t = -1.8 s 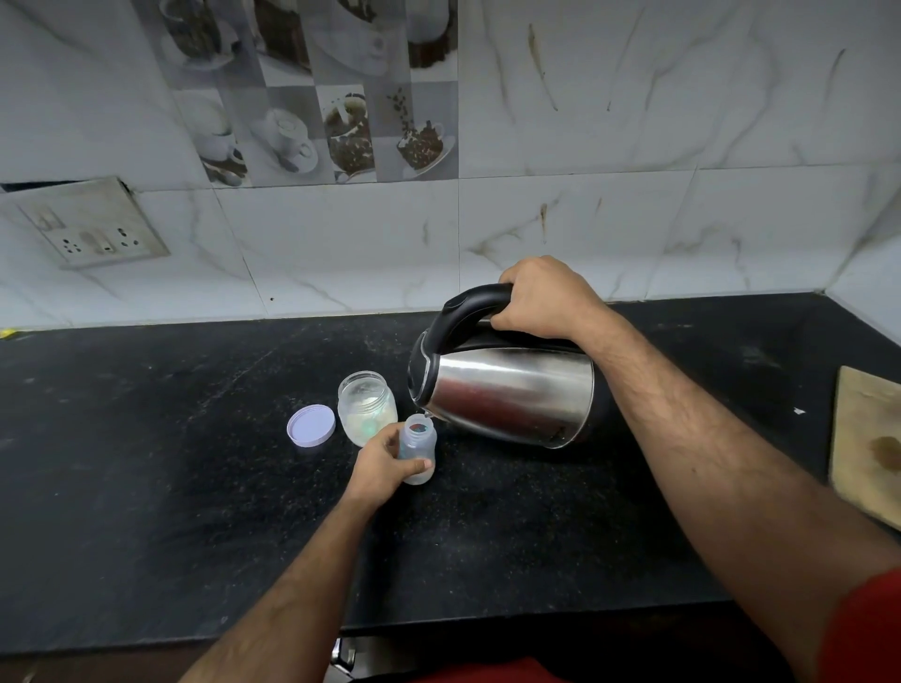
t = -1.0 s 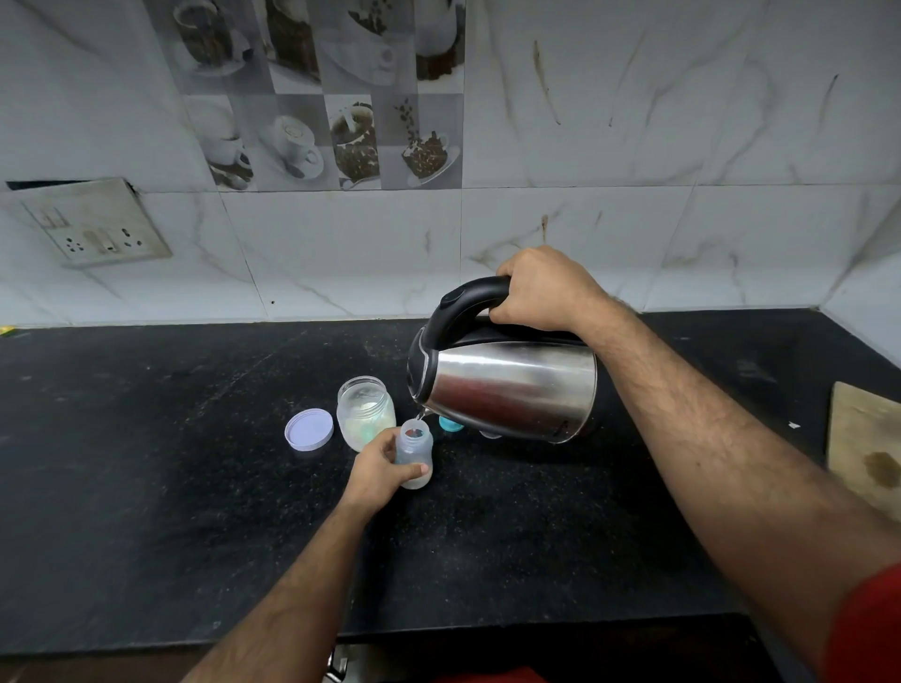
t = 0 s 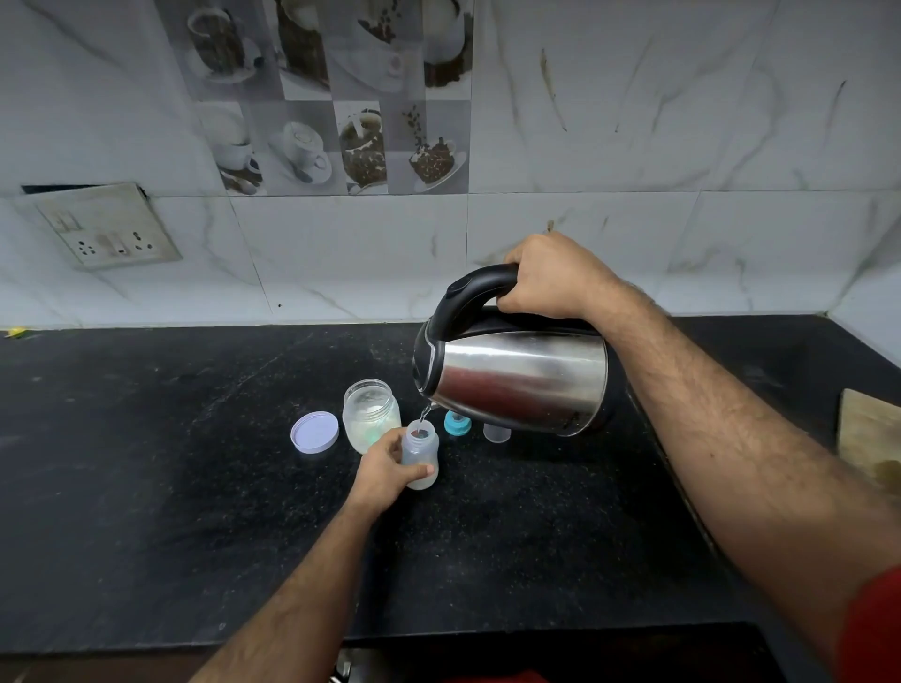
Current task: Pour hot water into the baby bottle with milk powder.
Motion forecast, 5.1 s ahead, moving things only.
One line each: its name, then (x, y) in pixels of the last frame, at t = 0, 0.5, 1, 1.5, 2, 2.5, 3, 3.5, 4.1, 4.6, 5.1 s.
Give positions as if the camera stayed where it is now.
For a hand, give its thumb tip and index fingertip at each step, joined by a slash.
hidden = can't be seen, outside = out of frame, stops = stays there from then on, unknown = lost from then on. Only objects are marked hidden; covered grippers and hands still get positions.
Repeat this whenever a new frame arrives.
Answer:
steel electric kettle: (517, 370) (518, 362) (524, 348) (525, 340) (522, 341) (517, 345) (511, 363) (509, 367) (507, 346) (464, 305) (449, 325)
translucent baby bottle: (420, 455) (418, 454) (418, 452) (421, 448) (420, 446) (421, 444) (424, 441) (427, 441) (434, 430) stops
left hand: (432, 473)/(419, 438) (431, 472)/(418, 436) (430, 471)/(417, 437) (434, 466)/(420, 432) (432, 464)/(419, 429) (432, 461)/(420, 427) (437, 458)/(424, 424) (440, 457)/(426, 423) (446, 448)/(432, 417) stops
right hand: (508, 303)/(519, 300) (508, 294)/(519, 290) (513, 278)/(521, 274) (512, 271)/(520, 266) (508, 272)/(521, 267) (502, 279)/(516, 273) (499, 302)/(511, 296) (501, 306)/(512, 301) (516, 287)/(519, 283) (505, 276)/(514, 263) (492, 319)/(495, 300)

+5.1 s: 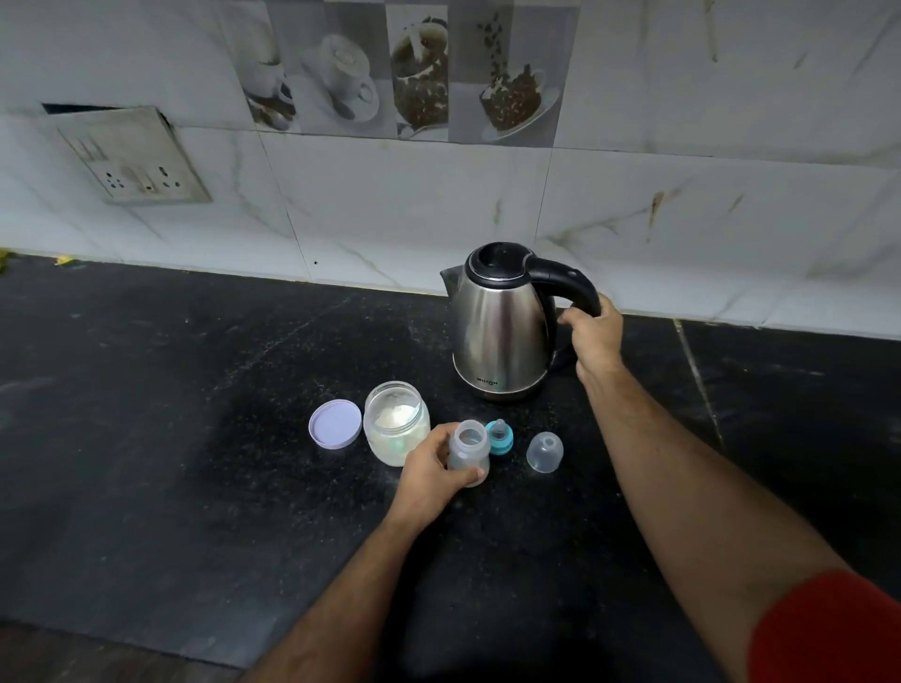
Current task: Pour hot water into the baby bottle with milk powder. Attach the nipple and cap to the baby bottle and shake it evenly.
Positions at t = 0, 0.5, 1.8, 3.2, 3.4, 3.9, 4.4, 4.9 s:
translucent baby bottle: (469, 452) (469, 451) (440, 514) (456, 522) stops
nipple with turquoise ring: (498, 437) (498, 437) (489, 452) (464, 493) stops
left hand: (481, 476)/(472, 432) (481, 476)/(472, 432) (453, 538)/(441, 488) (465, 550)/(460, 504) (465, 550)/(460, 504) (466, 552)/(460, 492) (464, 551)/(459, 505) (464, 551)/(457, 512)
right hand: (559, 322)/(567, 300) (563, 330)/(569, 312) (497, 461)/(495, 440) (449, 505)/(460, 489) (448, 502)/(471, 492) (417, 492)/(481, 497) (429, 512)/(483, 500) (430, 510)/(477, 496)

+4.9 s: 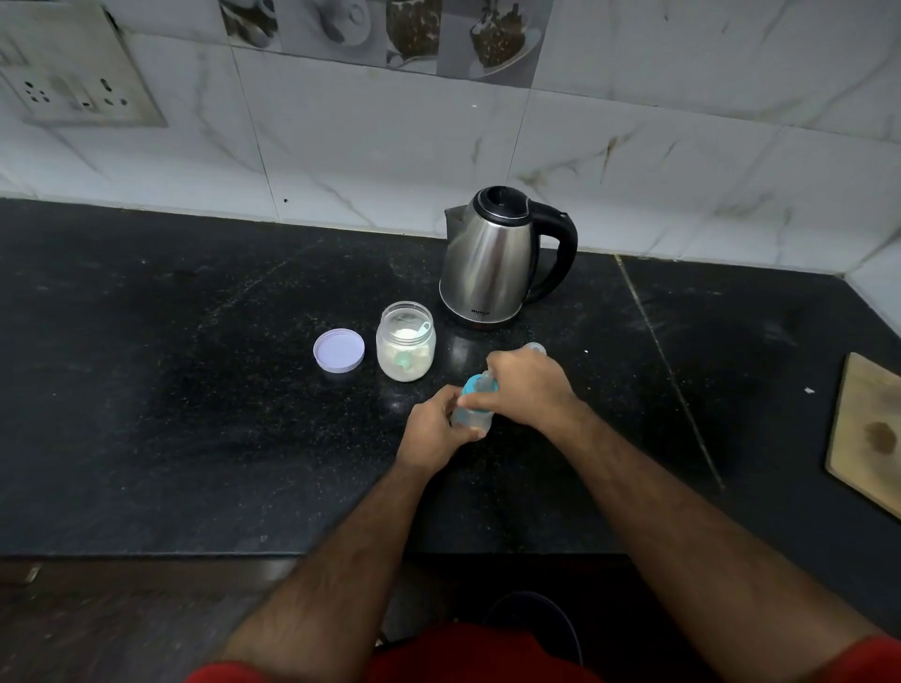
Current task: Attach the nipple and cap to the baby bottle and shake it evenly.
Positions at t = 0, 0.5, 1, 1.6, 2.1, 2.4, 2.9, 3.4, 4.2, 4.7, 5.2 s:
clear plastic bottle cap: (534, 351) (534, 351) (534, 351) (534, 351) (534, 351) (534, 351) (534, 351) (534, 351) (531, 359) (531, 356) (508, 360)
left hand: (480, 437)/(472, 406) (481, 437)/(473, 406) (483, 436)/(472, 403) (483, 438)/(475, 409) (487, 434)/(474, 406) (488, 433)/(474, 401) (492, 423)/(481, 396) (480, 419)/(472, 407) (476, 443)/(468, 394) stops
right hand: (459, 398)/(496, 384) (460, 399)/(499, 386) (473, 404)/(492, 383) (461, 402)/(493, 385) (467, 405)/(482, 387) (472, 422)/(473, 376) (463, 407)/(474, 385) (463, 394)/(484, 386) (530, 366)/(548, 339) (526, 368)/(538, 345) (505, 376)/(519, 342)

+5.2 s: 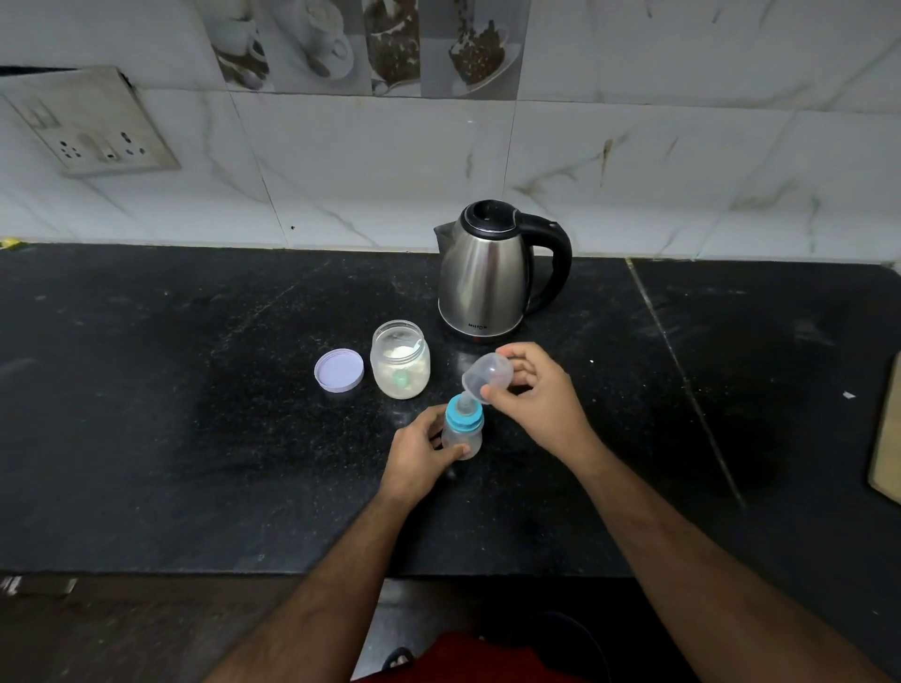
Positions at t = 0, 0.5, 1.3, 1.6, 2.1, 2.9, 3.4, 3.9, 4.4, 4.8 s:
translucent baby bottle: (462, 438) (459, 437) (459, 437) (455, 438) (456, 441) (506, 478) (521, 469) (510, 452) (509, 455) (514, 461)
nipple with turquoise ring: (465, 411) (462, 413) (463, 413) (461, 415) (462, 414) (523, 435) (547, 420) (537, 392) stops
clear plastic bottle cap: (487, 376) (461, 404) (459, 405) (462, 402) (462, 404) (528, 421) (556, 409) (546, 380) stops
left hand: (468, 450)/(456, 408) (463, 450)/(454, 410) (465, 453)/(458, 414) (454, 460)/(435, 407) (431, 511)/(420, 470) (446, 499)/(421, 447) (453, 507)/(422, 448) stops
right hand: (485, 393)/(497, 357) (462, 423)/(462, 376) (460, 428)/(462, 379) (466, 447)/(486, 374) (445, 450)/(465, 405) (501, 471)/(527, 411) (524, 448)/(569, 384) (521, 423)/(561, 357) (524, 424)/(559, 355) (528, 427)/(557, 354)

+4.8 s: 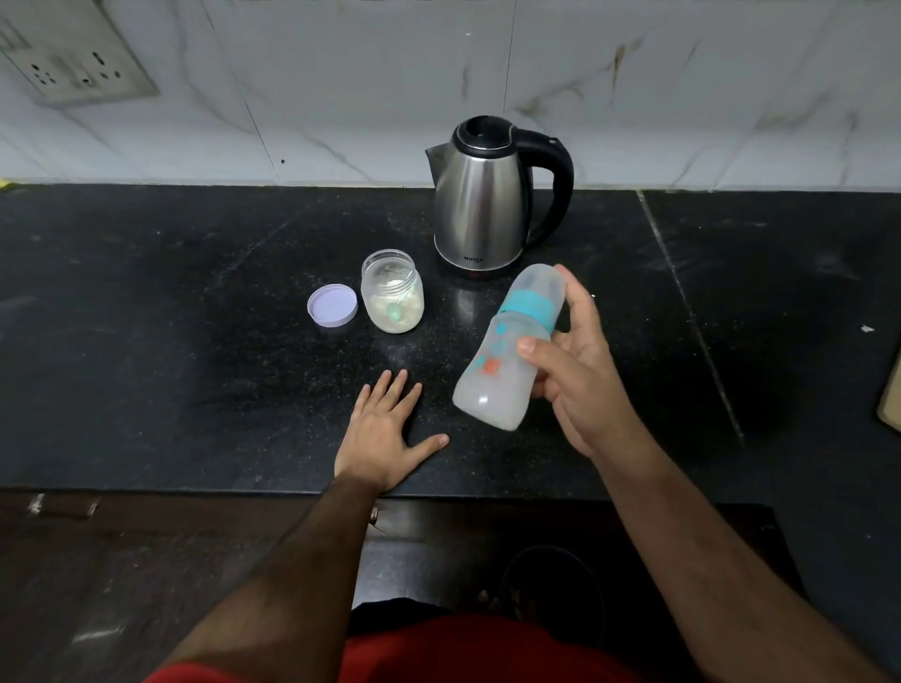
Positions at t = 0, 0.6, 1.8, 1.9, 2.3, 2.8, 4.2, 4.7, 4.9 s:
translucent baby bottle: (503, 375) (532, 331) (524, 340) (520, 342) (529, 330) (516, 346) (504, 382) (512, 371) (530, 345)
nipple with turquoise ring: (531, 306) (579, 277) (564, 278) (564, 280) (575, 272) (555, 282) (530, 312) (540, 301) (573, 286)
clear plastic bottle cap: (538, 287) (593, 264) (577, 264) (576, 266) (588, 259) (566, 266) (538, 292) (549, 283) (585, 270)
right hand: (518, 337)/(552, 266) (555, 302)/(599, 252) (547, 306)/(581, 252) (544, 311)/(578, 257) (554, 299)/(590, 250) (540, 310)/(572, 252) (518, 346)/(548, 271) (529, 336)/(558, 264) (553, 313)/(591, 257)

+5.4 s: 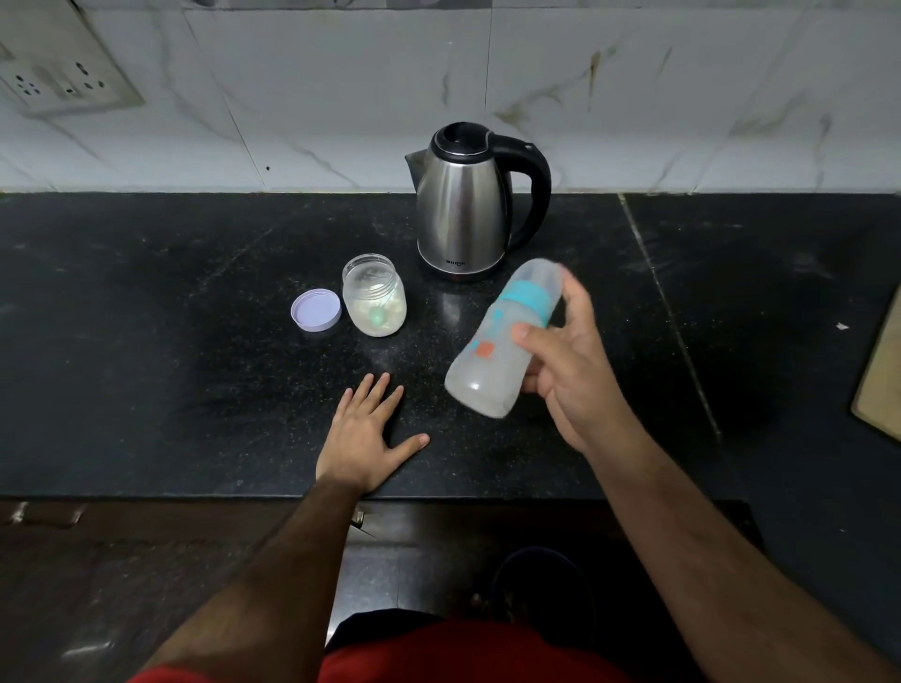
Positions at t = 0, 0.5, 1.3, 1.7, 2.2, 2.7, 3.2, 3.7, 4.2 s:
translucent baby bottle: (496, 360) (489, 387) (491, 380) (501, 355) (490, 377) (490, 383) (500, 371) (513, 364) (495, 387)
nipple with turquoise ring: (528, 297) (508, 316) (518, 312) (537, 295) (518, 310) (512, 315) (530, 306) (548, 304) (518, 336)
clear plastic bottle cap: (536, 280) (514, 297) (527, 295) (548, 278) (526, 293) (521, 295) (539, 289) (560, 288) (531, 314)
left hand: (425, 432)/(398, 384) (425, 432)/(398, 383) (425, 432)/(397, 383) (425, 432)/(397, 383) (424, 433)/(398, 383) (424, 432)/(397, 384) (425, 433)/(398, 383) (425, 434)/(398, 383) (411, 396)/(406, 381)
right hand: (510, 327)/(543, 265) (497, 350)/(521, 274) (504, 343)/(532, 278) (518, 324)/(557, 264) (505, 343)/(536, 275) (499, 350)/(533, 276) (513, 341)/(552, 271) (526, 341)/(571, 272) (499, 380)/(517, 322)

